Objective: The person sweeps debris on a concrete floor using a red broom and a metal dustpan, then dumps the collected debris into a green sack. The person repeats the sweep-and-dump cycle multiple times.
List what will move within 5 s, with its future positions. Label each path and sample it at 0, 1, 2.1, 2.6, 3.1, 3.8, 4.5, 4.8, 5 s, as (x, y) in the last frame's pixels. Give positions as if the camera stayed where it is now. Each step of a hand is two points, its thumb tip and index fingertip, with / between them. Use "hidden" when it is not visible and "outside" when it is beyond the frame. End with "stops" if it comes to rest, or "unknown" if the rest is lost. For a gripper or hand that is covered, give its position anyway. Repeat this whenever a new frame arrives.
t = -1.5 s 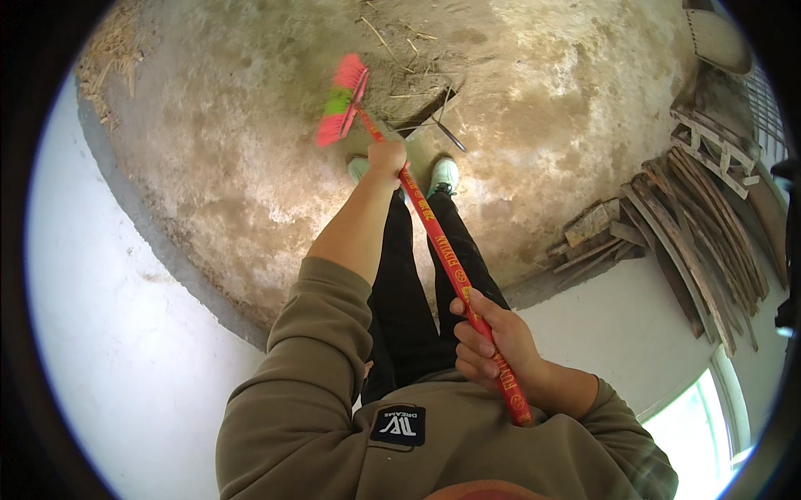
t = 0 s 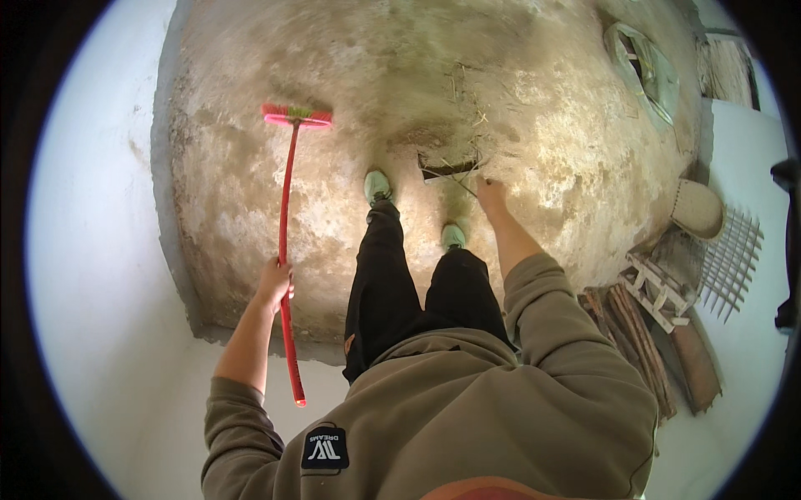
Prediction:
red broom: (287, 206) (387, 360) (401, 362) hidden hidden hidden (580, 237) stops
long-handled metal dustpan: (447, 152) (450, 176) (562, 264) (648, 208) (685, 129) (692, 55) (666, 36) (683, 49) (697, 55)
left hand: (291, 268)/(291, 266) (415, 430)/(409, 432) (409, 391)/(391, 387) (649, 269)/(658, 240) (710, 142)/(704, 144) (728, 57)/(709, 42) unknown
right hand: (476, 176)/(480, 191) (484, 238)/(489, 249) (624, 273)/(622, 282) (677, 226)/(664, 234) (714, 137)/(708, 142) (752, 83)/(741, 66) (639, 84)/(642, 85) (654, 74)/(653, 75) (670, 57)/(668, 56)

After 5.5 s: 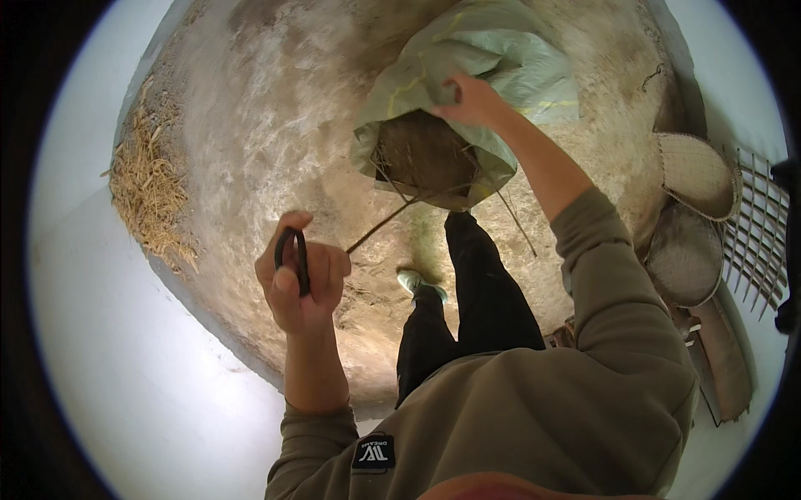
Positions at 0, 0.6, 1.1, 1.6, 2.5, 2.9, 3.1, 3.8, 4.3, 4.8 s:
long-handled metal dustpan: (423, 156) (468, 129) (497, 95) (495, 105) (505, 107) (360, 176) (264, 297) (431, 483) (459, 470) (406, 444)
green woven sack: (473, 94) (479, 78) (507, 72) (520, 71) (510, 71) (501, 66) (476, 76) (441, 103) stops
left hand: (274, 277)/(313, 209) (325, 88)/(372, 69) outside/(444, 11) outside outside/(423, 14) (184, 318)/(201, 264) (225, 428)/(218, 375) (439, 497)/(430, 488) (439, 466)/(435, 462) (417, 448)/(413, 447)
right hand: (441, 111)/(450, 88) (502, 143)/(503, 139) (508, 76)/(504, 78) (503, 71)/(504, 68) (509, 62)/(508, 55) (497, 62)/(502, 54) (487, 64)/(498, 52) (449, 335)/(441, 322) (440, 471)/(443, 465) (407, 447)/(416, 440)

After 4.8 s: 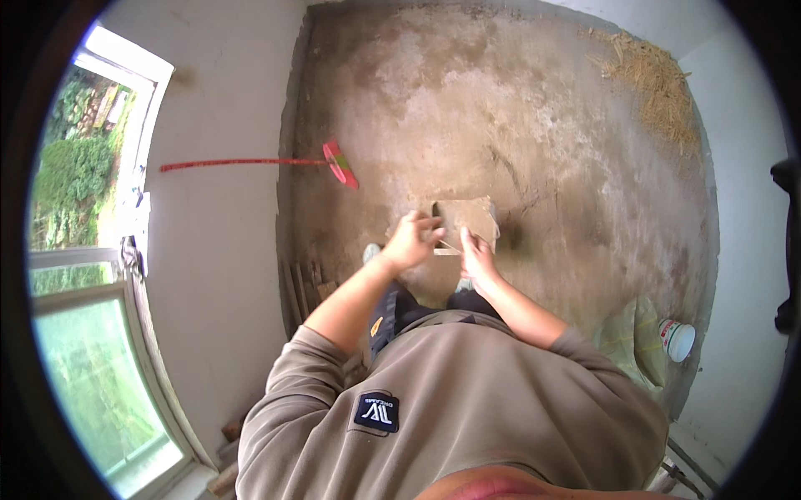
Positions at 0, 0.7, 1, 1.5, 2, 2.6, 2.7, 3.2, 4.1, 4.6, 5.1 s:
red broom: (263, 161) (274, 162) (289, 168) (357, 187) (445, 166) (453, 175) (453, 176) (451, 179) (469, 183) (474, 197) (517, 184)
long-handled metal dustpan: (463, 225) (499, 239) (508, 262) (511, 266) (521, 259) (516, 250) (513, 250) (509, 233) (511, 206) stops
left hand: (430, 231)/(428, 221) (219, 172)/(219, 170) (238, 189)/(238, 188) (325, 217)/(319, 224) (435, 180)/(428, 182) (442, 194)/(437, 194) (443, 194)/(438, 194) (441, 197)/(437, 192) (453, 203)/(449, 199) (482, 179)/(479, 187) (510, 179)/(507, 173)
right hand: (465, 227)/(458, 244) (527, 284)/(515, 294) (533, 290)/(525, 303) (541, 274)/(535, 283) (544, 260)/(538, 268) (540, 237)/(534, 245) (538, 236)/(532, 244) (542, 208)/(538, 218) (543, 190)/(540, 204) (538, 192)/(557, 188) (542, 194)/(537, 189)

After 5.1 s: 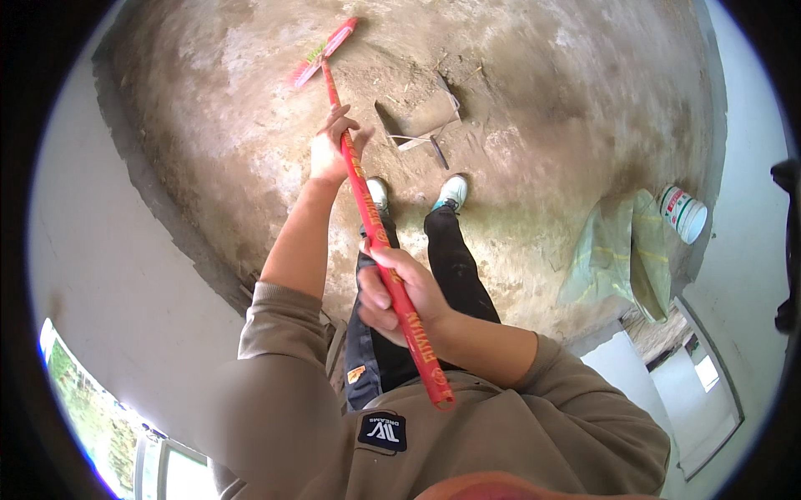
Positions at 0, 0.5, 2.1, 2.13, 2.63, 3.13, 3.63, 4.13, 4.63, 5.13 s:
red broom: (357, 181) (390, 195) (355, 179) (357, 182) (326, 192) (419, 52) (415, 151) (432, 190) (368, 90) (429, 154)
long-handled metal dustpan: (419, 112) (419, 112) (439, 111) (438, 111) (429, 120) (480, 160) (495, 158) stops
left hand: (364, 132)/(356, 124) (399, 148)/(399, 141) (379, 141)/(378, 153) (384, 148)/(382, 160) (347, 180)/(343, 196) (460, 43)/(451, 61) (455, 126)/(450, 141) (404, 180)/(408, 192) (389, 62)/(394, 70) (471, 144)/(467, 152)
right hand: (382, 251)/(365, 251) (386, 253)/(373, 264) (428, 116)/(422, 134) (428, 116)/(422, 134) (470, 179)/(462, 192) (525, 212)/(519, 223) (547, 197)/(540, 206) (544, 196)/(539, 204) (542, 196)/(537, 206) (539, 193)/(532, 201)

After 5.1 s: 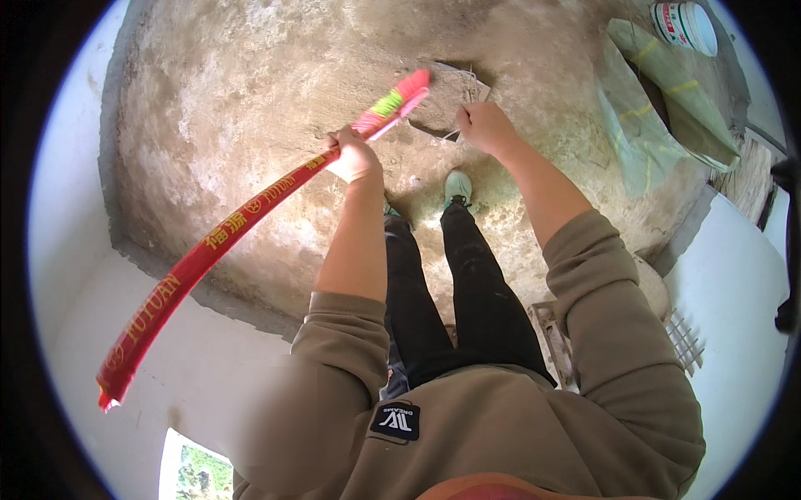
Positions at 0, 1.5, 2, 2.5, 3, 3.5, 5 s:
red broom: (313, 166) (187, 193) (144, 65) hidden hidden hidden hidden
long-handled metal dustpan: (448, 100) (775, 147) (714, 102) (662, 124) (673, 124) (693, 119) outside
left hand: (345, 126)/(343, 137) (143, 172)/(152, 184) (105, 54)/(115, 63) unknown

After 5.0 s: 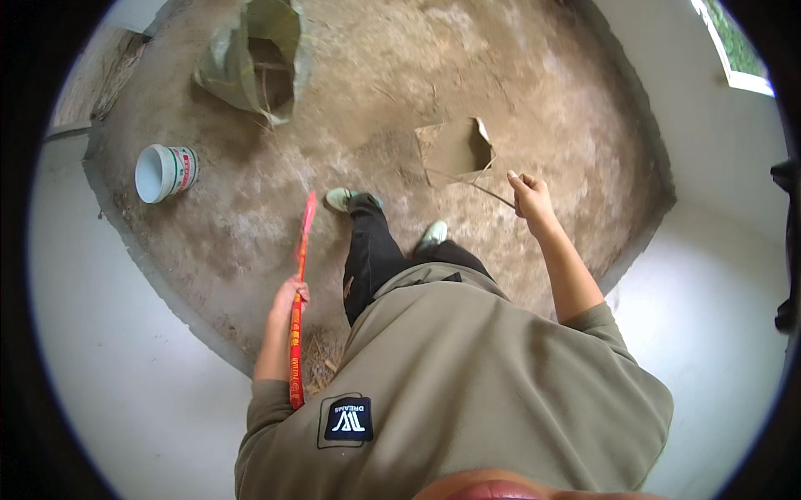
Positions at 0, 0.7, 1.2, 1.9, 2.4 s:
red broom: (299, 281) (380, 215) (352, 229) (355, 207) (379, 180)
long-handled metal dustpan: (456, 151) (527, 273) (495, 270) (512, 241) (505, 250)
left hand: (303, 280)/(298, 276) (390, 202)/(391, 204) (352, 244)/(355, 245) (357, 220)/(358, 219) (377, 192)/(379, 189)
right hand: (511, 172)/(517, 193) (547, 301)/(547, 316) (533, 308)/(530, 320) (532, 296)/(533, 311) (531, 304)/(533, 319)

